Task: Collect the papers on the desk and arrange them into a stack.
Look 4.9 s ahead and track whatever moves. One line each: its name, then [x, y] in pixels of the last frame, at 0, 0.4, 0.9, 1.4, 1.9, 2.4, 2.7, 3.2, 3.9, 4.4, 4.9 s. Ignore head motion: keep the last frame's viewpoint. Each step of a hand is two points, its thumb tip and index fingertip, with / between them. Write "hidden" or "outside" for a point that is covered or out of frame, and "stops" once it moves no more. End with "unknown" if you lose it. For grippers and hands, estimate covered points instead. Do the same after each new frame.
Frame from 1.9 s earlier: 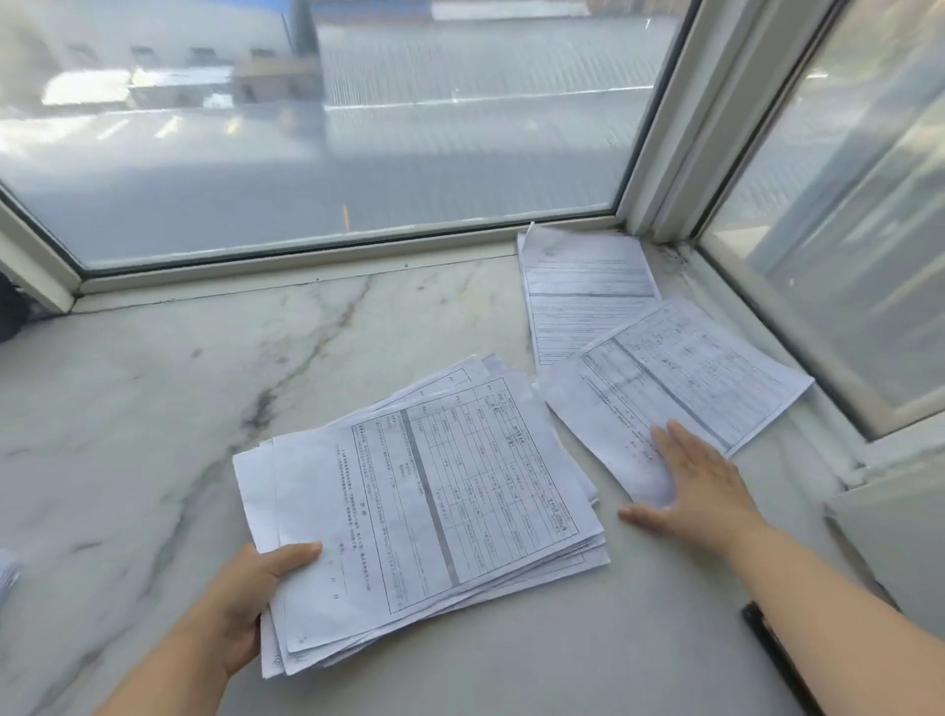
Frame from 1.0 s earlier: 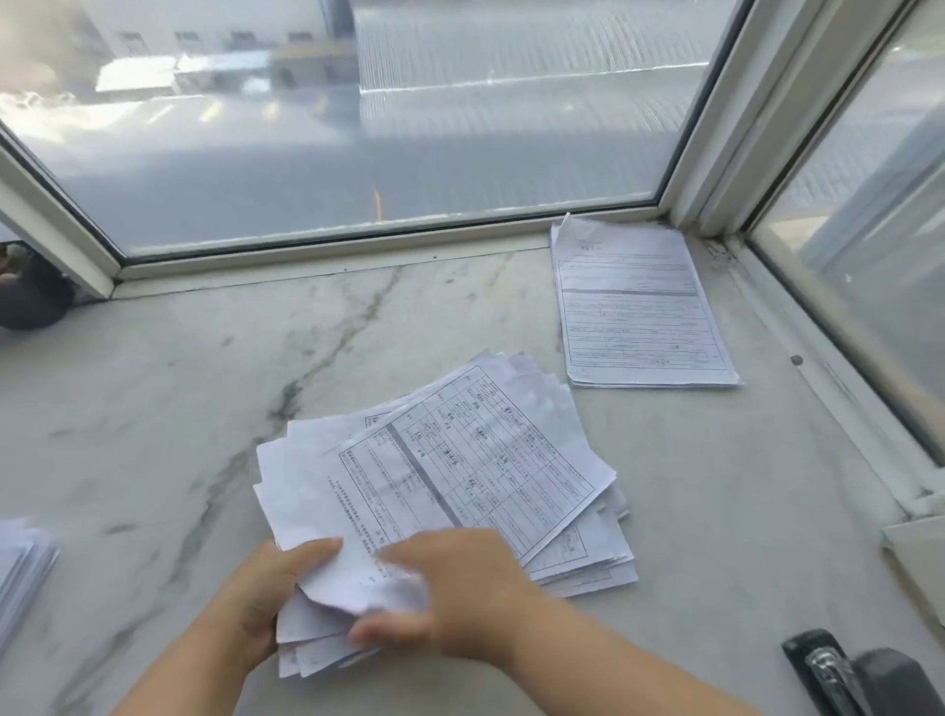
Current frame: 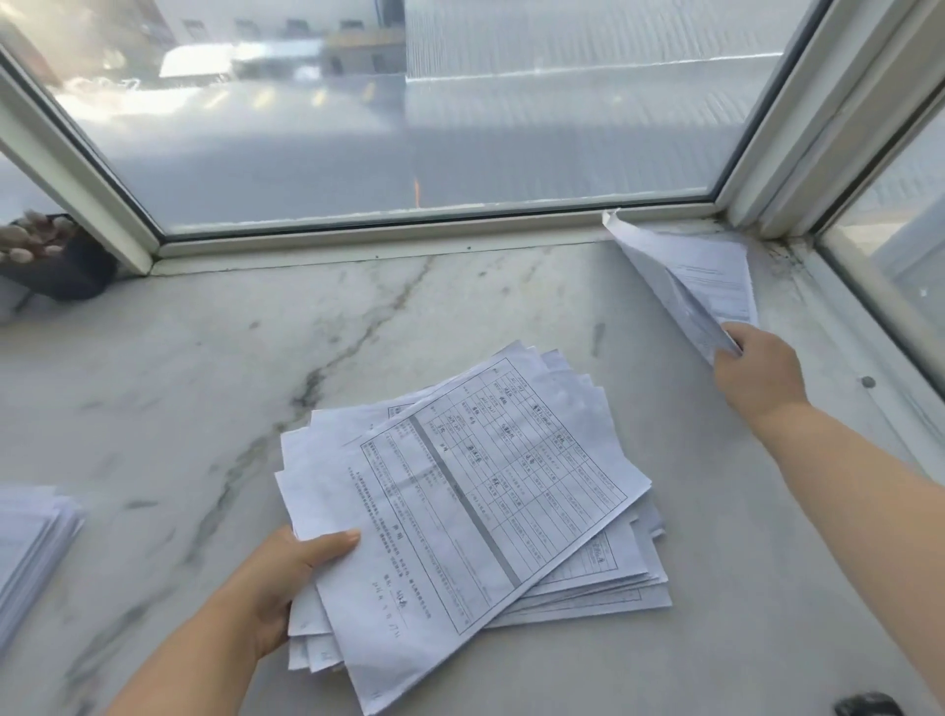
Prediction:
stack of printed forms: [472, 517] [420, 593] [419, 578] [250, 443] [284, 490] [220, 492] outside outside outside outside outside
loose printed form: [472, 509] [363, 657] hidden hidden hidden hidden hidden hidden hidden hidden hidden
thin set of printed forms: [687, 288] [424, 503] [308, 632] hidden hidden hidden hidden hidden hidden hidden hidden
left hand: [360, 545]/[374, 524] [264, 534]/[302, 553] [291, 593]/[312, 560] outside/[16, 526] [103, 539]/[91, 494] [55, 556]/[47, 528] outside outside outside outside outside
right hand: [727, 354]/[717, 365] [565, 492]/[548, 501] [567, 451]/[568, 398] [536, 412]/[522, 338] [447, 471]/[448, 418] [386, 410]/[364, 381] [95, 550]/[118, 540] outside outside outside outside

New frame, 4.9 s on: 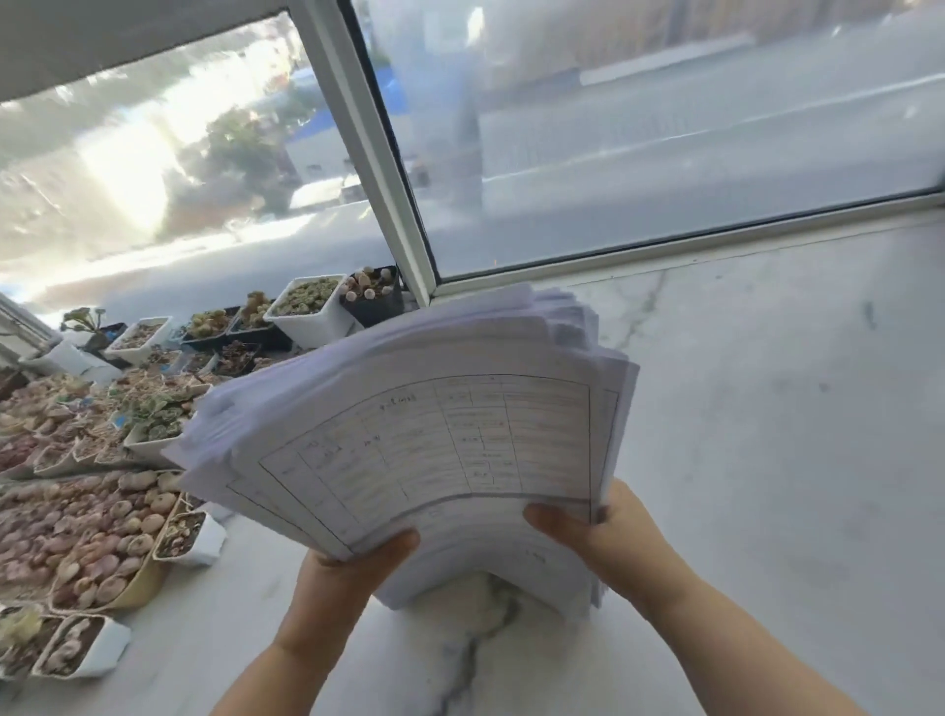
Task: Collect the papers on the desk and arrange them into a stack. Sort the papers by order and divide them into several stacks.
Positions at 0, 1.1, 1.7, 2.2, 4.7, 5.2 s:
stack of printed forms: [436, 450] outside outside outside stops
left hand: [413, 548]/[389, 494] outside outside outside unknown
right hand: [527, 505]/[518, 477] outside outside outside unknown

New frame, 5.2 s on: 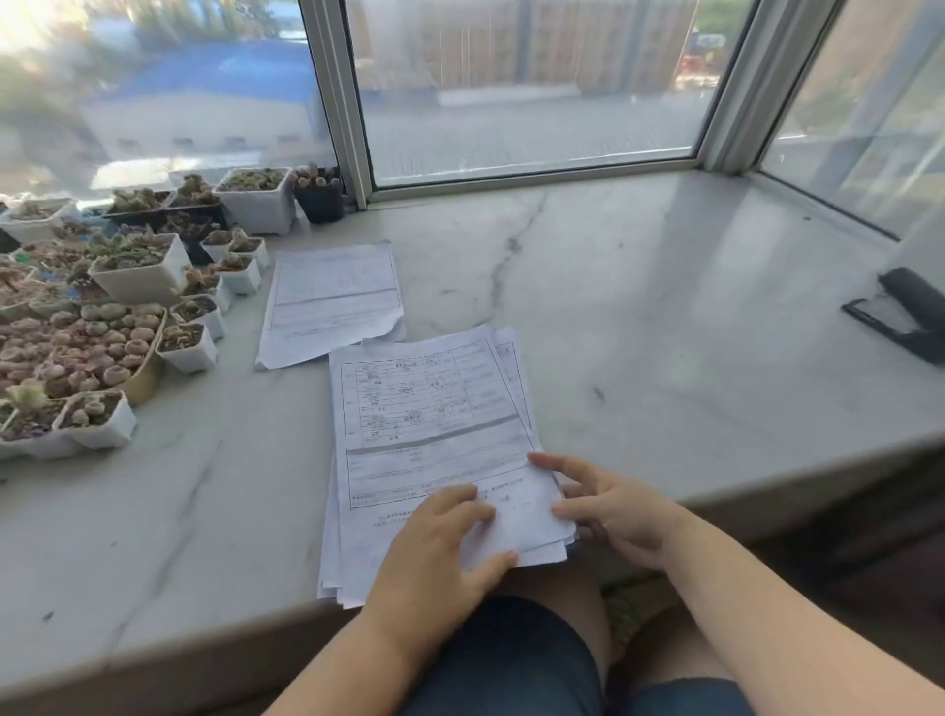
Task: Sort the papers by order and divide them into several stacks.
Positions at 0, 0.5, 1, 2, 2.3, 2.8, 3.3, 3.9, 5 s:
fanned batch of forms: hidden hidden hidden hidden hidden hidden [509, 440] [633, 383] [653, 340]
left hand: [519, 551]/[503, 504] [476, 516]/[483, 514] [514, 550]/[503, 527] [477, 523]/[470, 541] [468, 507]/[469, 472] [469, 502]/[475, 514] [549, 572]/[563, 490] [451, 484]/[463, 490] [608, 401]/[607, 383]
right hand: [551, 515]/[525, 465] [537, 498]/[540, 440] [531, 496]/[528, 445] [535, 488]/[527, 501] [526, 484]/[527, 493] [561, 486]/[538, 489] [576, 488]/[559, 477] [682, 445]/[667, 439] [703, 403]/[694, 387]

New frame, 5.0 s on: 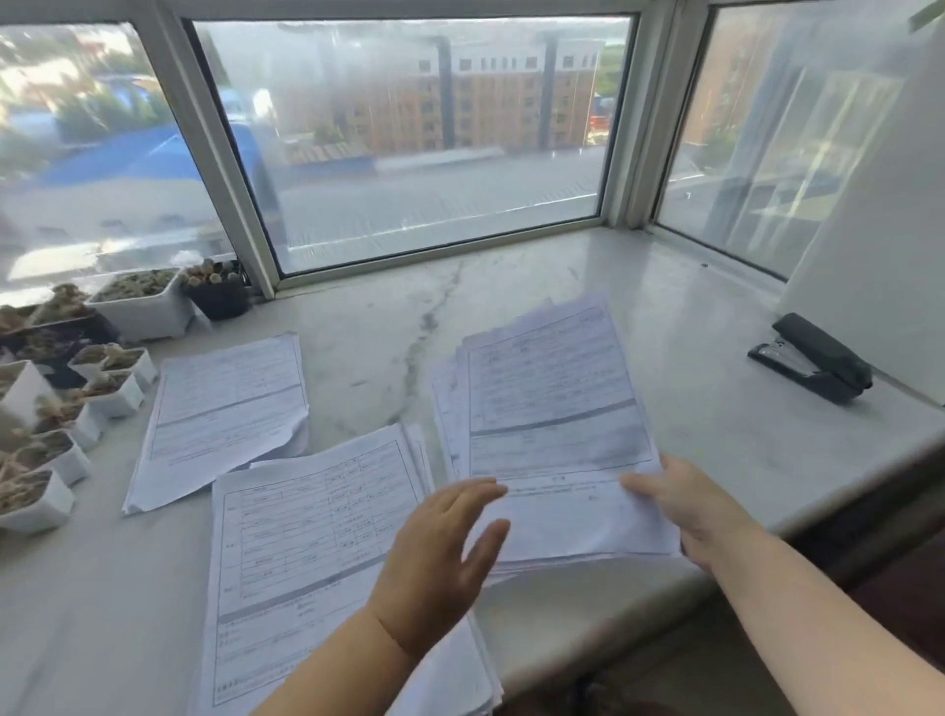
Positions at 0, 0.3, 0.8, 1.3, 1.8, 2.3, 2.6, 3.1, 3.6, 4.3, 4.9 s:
fanned batch of forms: [554, 435] [488, 346] [456, 346] [452, 353] stops
small batch of printed forms: hidden hidden hidden hidden hidden hidden hidden hidden hidden [438, 576] [457, 441]
single printed form: hidden hidden hidden hidden hidden hidden hidden hidden [326, 610] [288, 600] [334, 600]
left hand: [507, 522]/[511, 492] [380, 524]/[374, 496] [382, 487]/[376, 482] [385, 526]/[386, 518] outside/[434, 697] [380, 691]/[378, 684] [393, 701]/[398, 699] [398, 713]/[409, 693] outside outside/[384, 662] outside/[434, 709]
right hand: [621, 489]/[609, 473] [549, 377]/[545, 368] [514, 360]/[537, 341] [474, 624]/[454, 615] [469, 661]/[464, 620] [462, 660]/[448, 620] [451, 663]/[435, 610] [436, 647]/[440, 657] [446, 660]/[456, 664] [485, 587]/[464, 586] [502, 427]/[489, 395]

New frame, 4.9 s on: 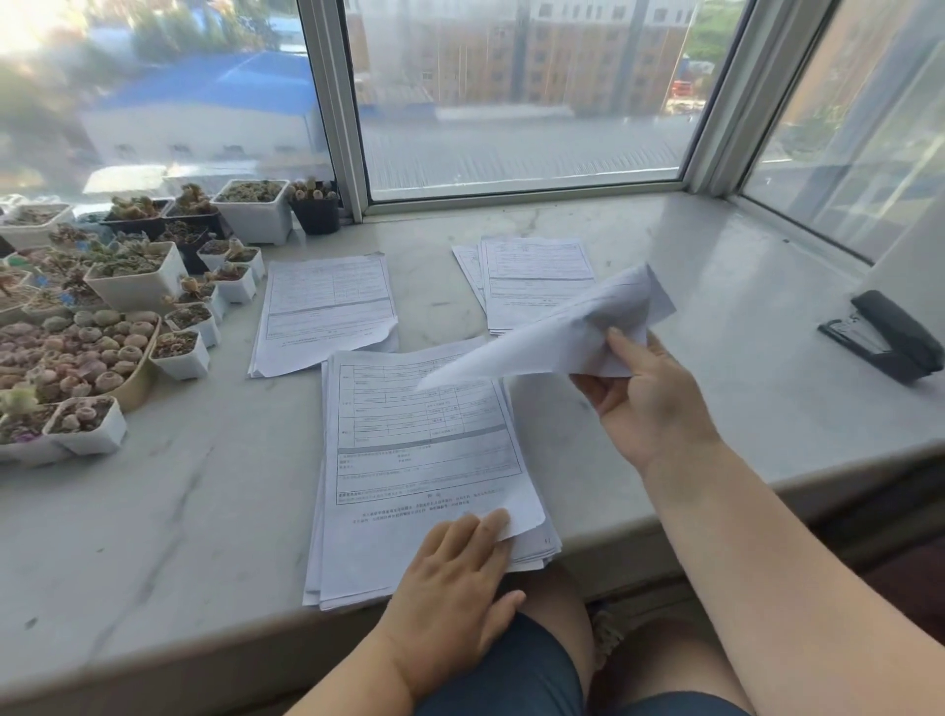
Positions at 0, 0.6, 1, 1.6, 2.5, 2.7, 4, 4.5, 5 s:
small batch of printed forms: [561, 337] [610, 401] [732, 322] [548, 394] [433, 437] [434, 439] [466, 442] [507, 288] [472, 265]
single printed form: [428, 461] [430, 446] [589, 413] [618, 422] stops
left hand: [520, 598]/[506, 550] [455, 550]/[504, 486] [639, 490]/[667, 475] [638, 594]/[630, 583] [470, 524]/[488, 507] [495, 538]/[492, 517] [472, 553]/[494, 529] [504, 338]/[512, 331] [480, 314]/[494, 299]
right hand: [602, 329]/[597, 299] [691, 476]/[681, 450] [809, 405]/[809, 385] [638, 435]/[622, 416] [530, 524]/[511, 469] [520, 523]/[499, 486] [531, 481]/[525, 491] [560, 305]/[548, 310] [614, 325]/[615, 327]

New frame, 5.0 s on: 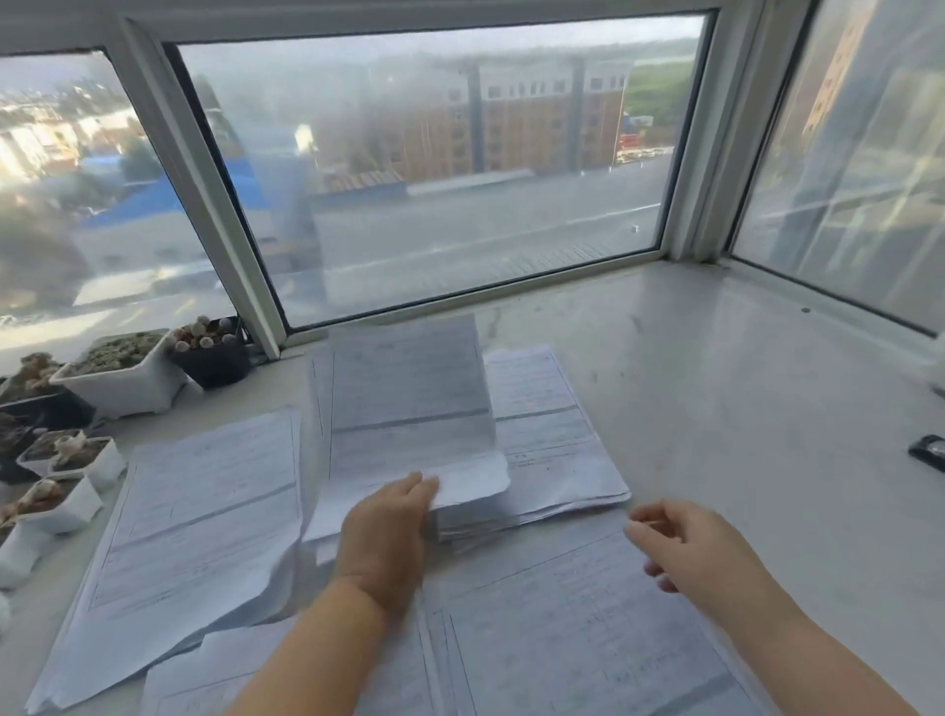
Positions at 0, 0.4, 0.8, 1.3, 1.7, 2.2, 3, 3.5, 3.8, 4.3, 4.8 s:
small batch of printed forms: [406, 428] [406, 449] [408, 452] [407, 439] [395, 445] [391, 441] [408, 456] stops
single printed form: [583, 635] [583, 635] [653, 530] [733, 410] [595, 402] [508, 434] [519, 434] stops
left hand: [421, 513]/[441, 480] [462, 538]/[438, 482] [473, 517]/[457, 460] [459, 479]/[515, 455] [443, 490]/[458, 464] [446, 447]/[462, 444] [454, 694]/[455, 626] outside outside outside outside
right hand: [624, 528]/[626, 526] outside unknown

